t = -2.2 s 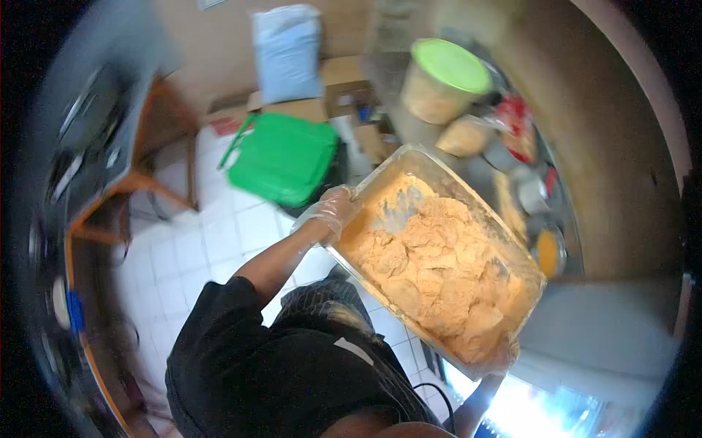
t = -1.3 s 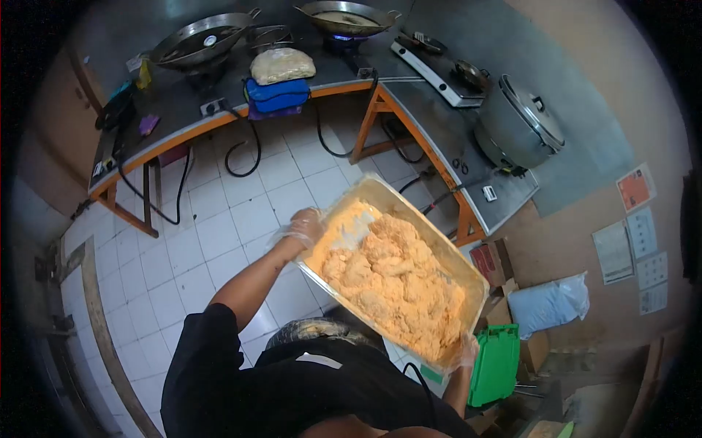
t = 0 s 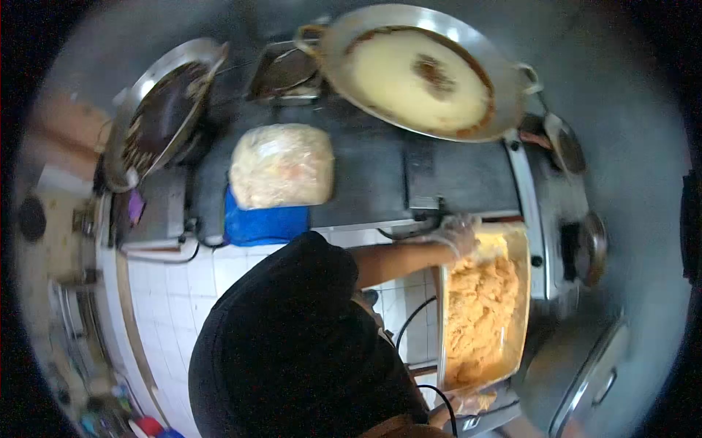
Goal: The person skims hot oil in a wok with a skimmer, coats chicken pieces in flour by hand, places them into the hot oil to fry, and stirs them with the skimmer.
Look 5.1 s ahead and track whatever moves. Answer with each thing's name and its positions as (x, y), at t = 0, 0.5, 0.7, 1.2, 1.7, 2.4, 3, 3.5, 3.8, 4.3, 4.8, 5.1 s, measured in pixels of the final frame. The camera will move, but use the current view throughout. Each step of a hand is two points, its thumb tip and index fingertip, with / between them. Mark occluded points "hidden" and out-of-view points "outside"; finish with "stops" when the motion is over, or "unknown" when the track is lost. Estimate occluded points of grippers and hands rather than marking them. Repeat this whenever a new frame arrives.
metal tray of flour and chicken: (484, 309) (469, 294) stops
long-handled mesh skimmer: (287, 71) (287, 71) (284, 74) (268, 22) (473, 6) (420, 68) (386, 38) (362, 30) (338, 29) (309, 34) (252, 28) (259, 47)
left hand: (467, 244)/(466, 227) (235, 275)/(239, 268) (192, 266)/(198, 266) (189, 262)/(193, 259) (213, 272)/(217, 267) (250, 300)/(252, 302) (255, 310)/(258, 308) (237, 301)/(238, 303) (209, 298)/(214, 301) (190, 308)/(194, 309) (183, 300)/(187, 301) (188, 323)/(192, 324)
right hand: (479, 381)/(485, 386) (247, 163)/(251, 159) (226, 116)/(225, 122) (207, 107)/(216, 109) (488, 65)/(494, 68) (438, 111)/(439, 116) (416, 77)/(420, 83) (338, 86)/(343, 90) (275, 103)/(276, 106) (251, 85)/(244, 89) (213, 98)/(222, 97) (238, 115)/(244, 116)

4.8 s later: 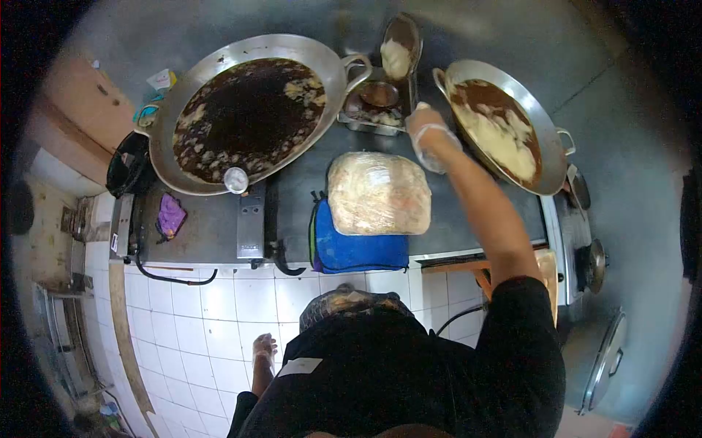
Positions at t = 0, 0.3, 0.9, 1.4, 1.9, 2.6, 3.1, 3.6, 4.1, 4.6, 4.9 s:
metal tray of flour and chicken: (546, 279) (546, 279) (546, 279) (546, 279) (546, 279) (546, 279) (546, 279) (546, 279) (546, 279) (570, 321) (564, 318)
long-handled mesh skimmer: (401, 49) (388, 68) (410, 32) (557, 108) (525, 139) (501, 78) (382, 63) (390, 96) (396, 106) stops
left hand: (268, 332)/(270, 333) (270, 358)/(273, 359) (269, 329)/(270, 330) (279, 332)/(281, 334) (278, 314)/(279, 314) (279, 330)/(277, 330) (267, 323)/(268, 326) (296, 314)/(296, 316) (468, 292)/(466, 290) (556, 275)/(555, 267) (558, 270)/(553, 262)
right hand: (412, 118)/(415, 119) (393, 138)/(396, 139) (455, 115)/(456, 106) (580, 180)/(583, 184) (563, 199)/(558, 200) (526, 156)/(523, 148) (411, 135)/(413, 136) (397, 161)/(401, 160) (566, 331)/(567, 337) (573, 328)/(562, 330) (579, 308)/(567, 305)

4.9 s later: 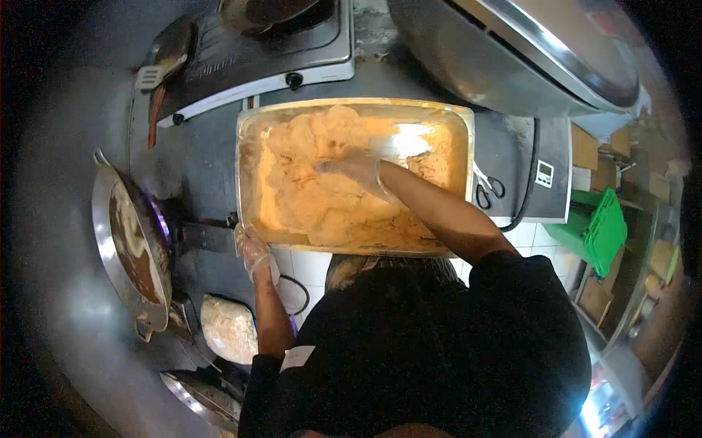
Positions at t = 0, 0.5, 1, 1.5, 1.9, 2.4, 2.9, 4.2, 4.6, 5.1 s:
metal tray of flour and chicken: (354, 178) (326, 185) (330, 186) (350, 177) (352, 177) stops
handful of flour-coated chicken pieces: hidden hidden hidden hidden (354, 151) (390, 164) (457, 194) (474, 173) (475, 188) (459, 191)
left hand: (249, 225)/(243, 224) (240, 235)/(240, 235) (236, 239)/(236, 239) (249, 235)/(244, 234) (248, 238)/(242, 238) (246, 244)/(232, 238) (425, 191)/(428, 170) (425, 190)/(426, 162) (407, 181)/(403, 160) (393, 158)/(399, 147)
right hand: (319, 171)/(327, 164) (295, 136)/(315, 140) (372, 150)/(390, 140) (331, 152)/(341, 154) (326, 158)/(339, 147) (378, 177)/(390, 149) (471, 170)/(453, 167) (479, 150)/(464, 148) (483, 172)/(465, 169) (479, 164)/(456, 163)

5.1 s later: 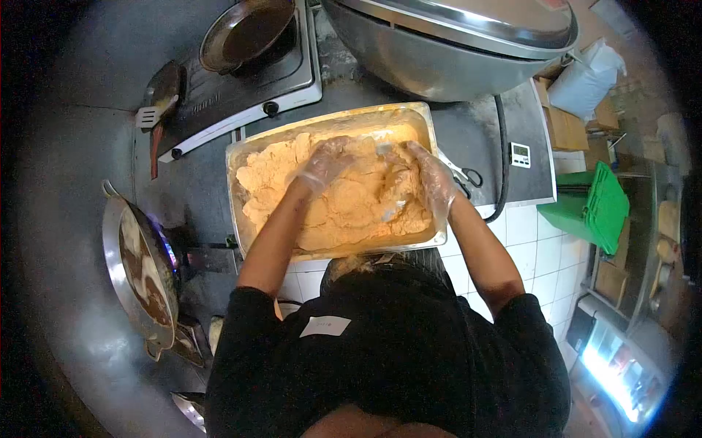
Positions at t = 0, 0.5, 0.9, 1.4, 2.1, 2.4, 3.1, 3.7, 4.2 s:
handful of flour-coated chicken pieces: (401, 171) (393, 158) (385, 149) (393, 176) (352, 180) (344, 176) (149, 205) (137, 275) (142, 271)
left hand: (345, 156)/(351, 147) (360, 169)/(358, 149) (270, 213)/(273, 210) (235, 282)/(233, 279) (217, 319)/(217, 317) (217, 323)/(217, 320) (222, 353)/(223, 351) (241, 379)/(241, 378) (239, 379)/(237, 376)
right hand: (412, 142)/(396, 148) (383, 132)/(366, 142) (341, 174)/(352, 174) (317, 207)/(343, 206) (246, 224)/(272, 225) (236, 228)/(260, 229) (96, 334)/(107, 323) (118, 349)/(119, 334) (124, 339)/(125, 325)

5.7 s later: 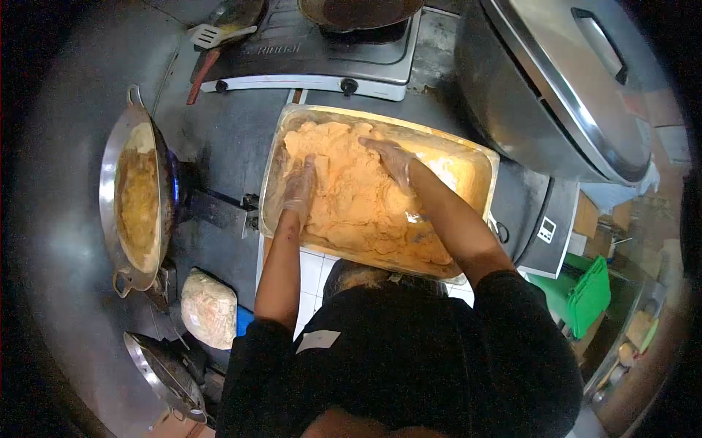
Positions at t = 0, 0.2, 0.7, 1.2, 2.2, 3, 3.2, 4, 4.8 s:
handful of flour-coated chicken pieces: hidden hidden (434, 179) (449, 205) (456, 170) (435, 214) (437, 212) (439, 186) (445, 176)
left hand: (307, 158)/(303, 162) (314, 159)/(305, 164) (419, 187)/(417, 168) (457, 200)/(458, 177) (465, 194)/(462, 171) (435, 207)/(431, 186) (437, 188)/(439, 170) (410, 215)/(415, 195) (261, 312)/(259, 299)
right hand: (363, 140)/(372, 143) (389, 161)/(385, 155) (438, 180)/(435, 184) (488, 199)/(468, 194) (504, 180)/(485, 166) (447, 208)/(451, 197) (468, 203)/(459, 200) (469, 188)/(449, 182) (357, 238)/(358, 221)

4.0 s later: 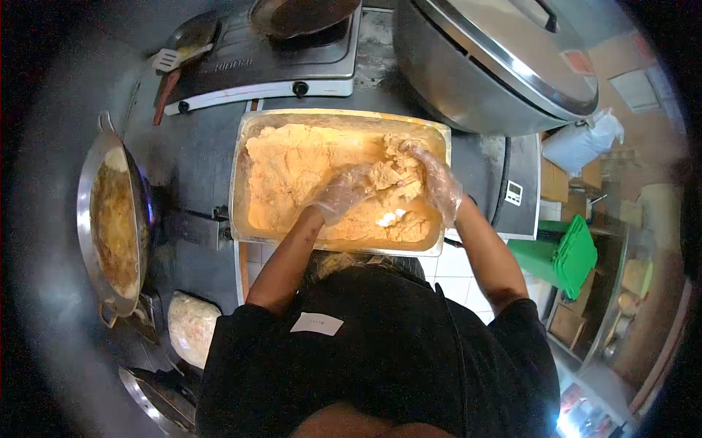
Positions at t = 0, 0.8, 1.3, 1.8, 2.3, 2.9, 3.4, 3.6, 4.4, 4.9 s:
handful of flour-coated chicken pieces: (398, 170) (400, 158) (102, 186) (117, 191) stops
left hand: (369, 190)/(371, 172) (239, 308)/(236, 295) (201, 385)/(197, 375) (198, 389)/(195, 380) (202, 260)/(205, 243) (260, 152)/(282, 161) (245, 183)/(255, 173) (239, 189)/(253, 177) (214, 269)/(225, 265) (218, 253)/(226, 242)
right hand: (415, 145)/(397, 148) (315, 205)/(316, 194) (64, 302)/(70, 288) (74, 267)/(76, 254) (305, 144)/(321, 134) (318, 137)/(314, 141) (310, 173)/(319, 175) (327, 176)/(335, 177) (344, 199)/(344, 185) (354, 202)/(359, 184)

